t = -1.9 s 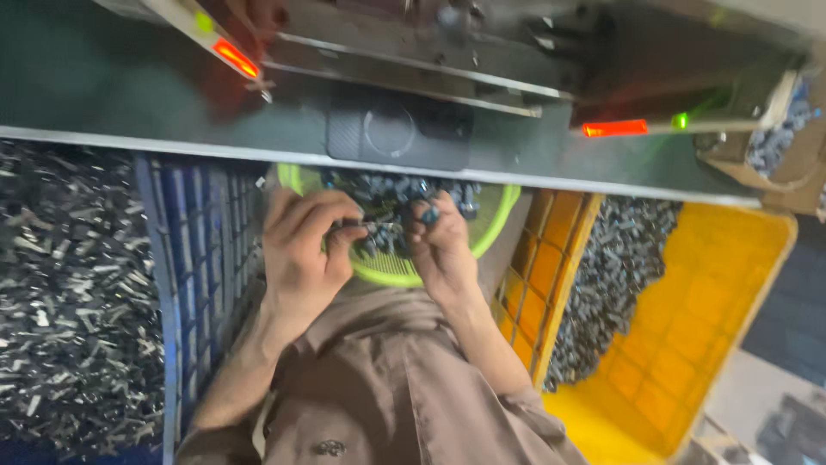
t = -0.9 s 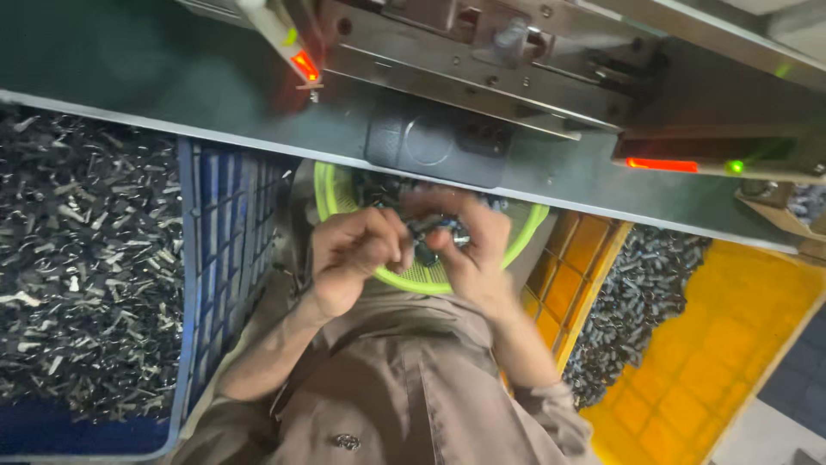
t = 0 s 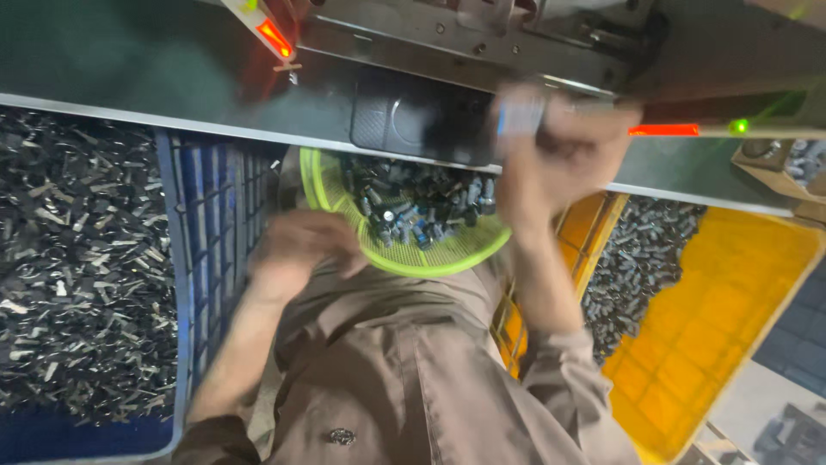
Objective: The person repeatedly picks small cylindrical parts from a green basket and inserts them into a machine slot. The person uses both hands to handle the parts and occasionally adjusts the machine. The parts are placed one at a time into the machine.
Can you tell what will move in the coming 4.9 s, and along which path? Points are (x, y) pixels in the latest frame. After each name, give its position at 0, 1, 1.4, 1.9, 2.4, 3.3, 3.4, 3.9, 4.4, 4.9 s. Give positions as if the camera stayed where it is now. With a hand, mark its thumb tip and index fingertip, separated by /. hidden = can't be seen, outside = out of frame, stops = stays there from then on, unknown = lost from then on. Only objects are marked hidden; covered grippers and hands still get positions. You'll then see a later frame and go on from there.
small lock cylinder: hidden (426, 186) (433, 195) (428, 183) (560, 74) hidden hidden hidden hidden hidden
small lock cylinder: hidden hidden hidden hidden hidden (421, 188) (420, 188) (466, 171) outside hidden
left hand: (357, 234)/(358, 223) (427, 225)/(437, 205) (408, 214)/(405, 192) (397, 211)/(392, 197) (398, 196)/(393, 185) (402, 202)/(392, 186) (409, 196)/(396, 189) (331, 231)/(324, 216) (396, 266)/(398, 243) (364, 255)/(369, 245)
right hand: (509, 124)/(546, 125) (454, 190)/(447, 171) (448, 174)/(448, 168) (449, 175)/(456, 171) (556, 64)/(600, 76) (432, 183)/(434, 172) (430, 189)/(436, 179) (462, 171)/(483, 161) outside (566, 221)/(570, 220)

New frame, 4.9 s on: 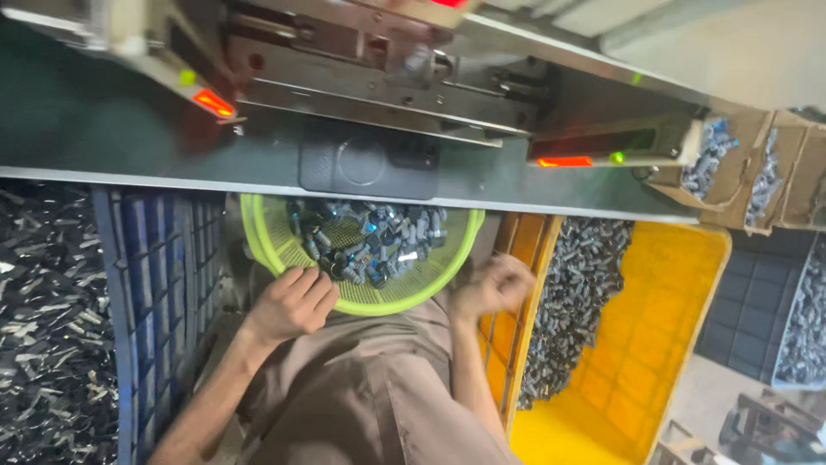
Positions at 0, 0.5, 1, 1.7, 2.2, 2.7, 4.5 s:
black-headed key: hidden hidden hidden hidden (311, 318) (370, 256) (345, 259)
left hand: (324, 295)/(328, 283) (326, 304)/(338, 285) (346, 325)/(348, 303) (407, 217)/(412, 203) (348, 262)/(345, 268) (395, 244)/(392, 248) (343, 295)/(335, 278)
right hand: (512, 244)/(516, 243) (372, 292)/(367, 267) (389, 275)/(393, 256) (423, 235)/(437, 214) (419, 271)/(431, 257) (410, 252)/(425, 242) (428, 128)/(432, 132)

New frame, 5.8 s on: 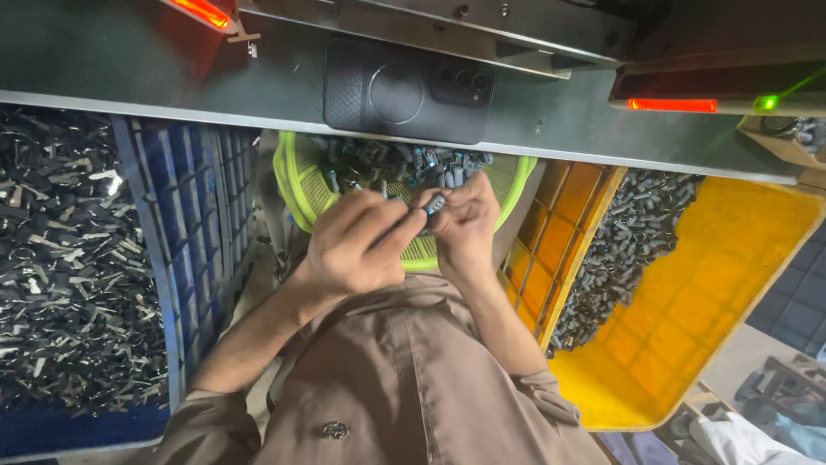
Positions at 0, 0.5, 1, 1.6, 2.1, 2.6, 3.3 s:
small lock cylinder: (435, 204) (509, 5) hidden hidden hidden hidden hidden
small lock cylinder: hidden hidden (372, 205) (418, 193) (528, 27) hidden hidden
black-headed key: hidden hidden (342, 191) (375, 219) hidden hidden hidden
left hand: (398, 236)/(419, 210) (378, 214)/(385, 199) (350, 198)/(324, 169) (375, 232)/(359, 208) (369, 226)/(375, 208) (398, 209)/(382, 202) (399, 229)/(413, 213)
right hand: (434, 208)/(454, 193) (521, 49)/(525, 17) (411, 170)/(439, 131) (421, 184)/(436, 180) (505, 54)/(540, 64) (513, 73)/(500, 60) (435, 220)/(451, 209)

